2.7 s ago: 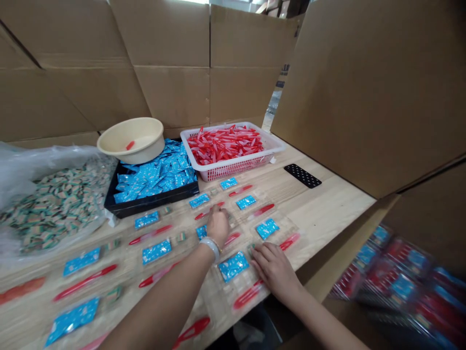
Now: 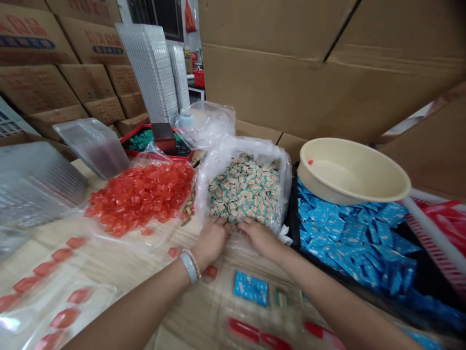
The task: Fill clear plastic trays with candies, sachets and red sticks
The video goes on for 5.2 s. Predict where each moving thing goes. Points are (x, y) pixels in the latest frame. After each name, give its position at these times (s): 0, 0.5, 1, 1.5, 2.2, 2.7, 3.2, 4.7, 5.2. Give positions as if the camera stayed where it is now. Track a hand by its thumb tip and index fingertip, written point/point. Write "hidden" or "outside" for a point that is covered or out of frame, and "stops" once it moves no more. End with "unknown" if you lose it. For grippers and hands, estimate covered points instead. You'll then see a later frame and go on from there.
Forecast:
left hand: (230, 234)/(232, 234) (230, 230)/(230, 234) (230, 232)/(231, 235) (233, 234)/(234, 238) (233, 228)/(235, 234) (235, 233)/(236, 237) (228, 233)/(229, 243) (232, 232)/(240, 230) (232, 233)/(238, 233)
right hand: (245, 231)/(237, 232) (248, 232)/(240, 232) (239, 229)/(235, 233) (246, 231)/(240, 232) (240, 230)/(237, 235) (242, 236)/(237, 239) (247, 218)/(240, 223) (248, 233)/(240, 230) (249, 235)/(243, 234)

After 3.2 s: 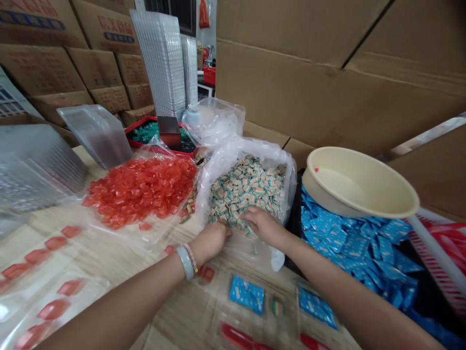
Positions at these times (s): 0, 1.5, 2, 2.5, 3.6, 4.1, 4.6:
left hand: (227, 235)/(227, 246) (231, 235)/(240, 233) (232, 236)/(238, 236) (235, 237)/(244, 238) (235, 226)/(239, 223) (239, 228)/(243, 225) (231, 236)/(241, 233)
right hand: (248, 221)/(240, 226) (248, 237)/(239, 234) (248, 239)/(242, 238) (247, 243)/(241, 238) (247, 242)/(241, 241) (247, 243)/(239, 241) (250, 237)/(241, 231)

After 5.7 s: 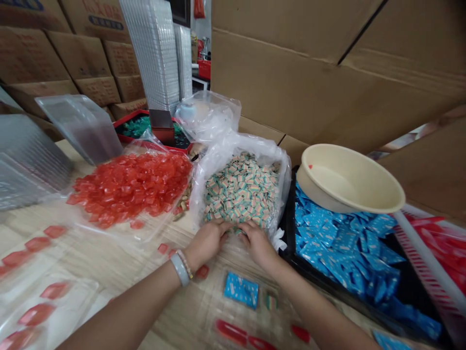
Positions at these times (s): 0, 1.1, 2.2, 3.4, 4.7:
small green and beige sachet: hidden hidden (230, 231) (230, 233) outside
left hand: (228, 233)/(238, 228) (233, 234)/(237, 238) (231, 233)/(237, 236) (235, 235)/(241, 233) outside
right hand: (242, 234)/(234, 228) (248, 243)/(239, 239) (241, 241)/(234, 239) (239, 239)/(231, 233) unknown

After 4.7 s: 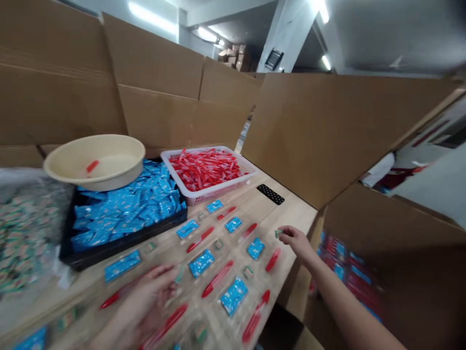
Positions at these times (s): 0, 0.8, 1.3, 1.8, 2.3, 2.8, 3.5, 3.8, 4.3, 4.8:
small green and beige sachet: (278, 233) (265, 235) (266, 233) (266, 230) (266, 232) stops
small green and beige sachet: (179, 277) (256, 237) (256, 233) (260, 235) (258, 230) (258, 222) (250, 206) (248, 204) stops
left hand: (182, 268)/(179, 264) (259, 237)/(255, 238) (260, 235)/(255, 236) (264, 236)/(260, 237) (262, 231)/(258, 231) (258, 220)/(256, 220) (243, 211)/(246, 210) (244, 209)/(246, 209) (245, 206)/(246, 205) (246, 205)/(247, 204)
right hand: (276, 235)/(275, 232) (269, 233)/(264, 233) (268, 233)/(265, 235) (270, 232)/(265, 232) (269, 230)/(266, 232) (268, 223)/(265, 222) (248, 207)/(249, 206) (248, 206)/(248, 205) stops

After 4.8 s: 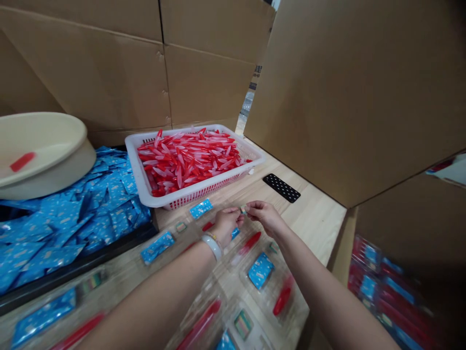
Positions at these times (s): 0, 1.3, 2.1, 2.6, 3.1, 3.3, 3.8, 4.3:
small green and beige sachet: (245, 208) (238, 221) (237, 220) hidden hidden hidden hidden hidden
left hand: (243, 212)/(244, 211) (235, 230)/(243, 230) (234, 230)/(241, 228) unknown
right hand: (245, 209)/(245, 208) (246, 219)/(243, 221) (249, 213)/(249, 213) (43, 302)/(82, 291) unknown

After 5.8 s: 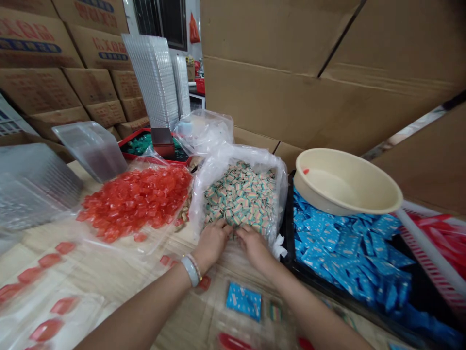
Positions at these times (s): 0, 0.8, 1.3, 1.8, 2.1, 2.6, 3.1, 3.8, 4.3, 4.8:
left hand: (231, 235)/(234, 235) (226, 237)/(233, 238) (233, 234)/(236, 233) (232, 242)/(240, 242) (235, 242)/(242, 243) (233, 240)/(237, 246) (230, 240)/(235, 243) (231, 239)/(237, 239) (231, 240)/(241, 237) (239, 237)/(236, 236)
right hand: (242, 236)/(235, 239) (237, 243)/(232, 242) (238, 235)/(239, 232) (243, 245)/(236, 235) (243, 245)/(235, 235) (244, 239)/(235, 235) (243, 233)/(237, 233) (241, 237)/(234, 235) (240, 243)/(231, 235) (243, 237)/(237, 227)

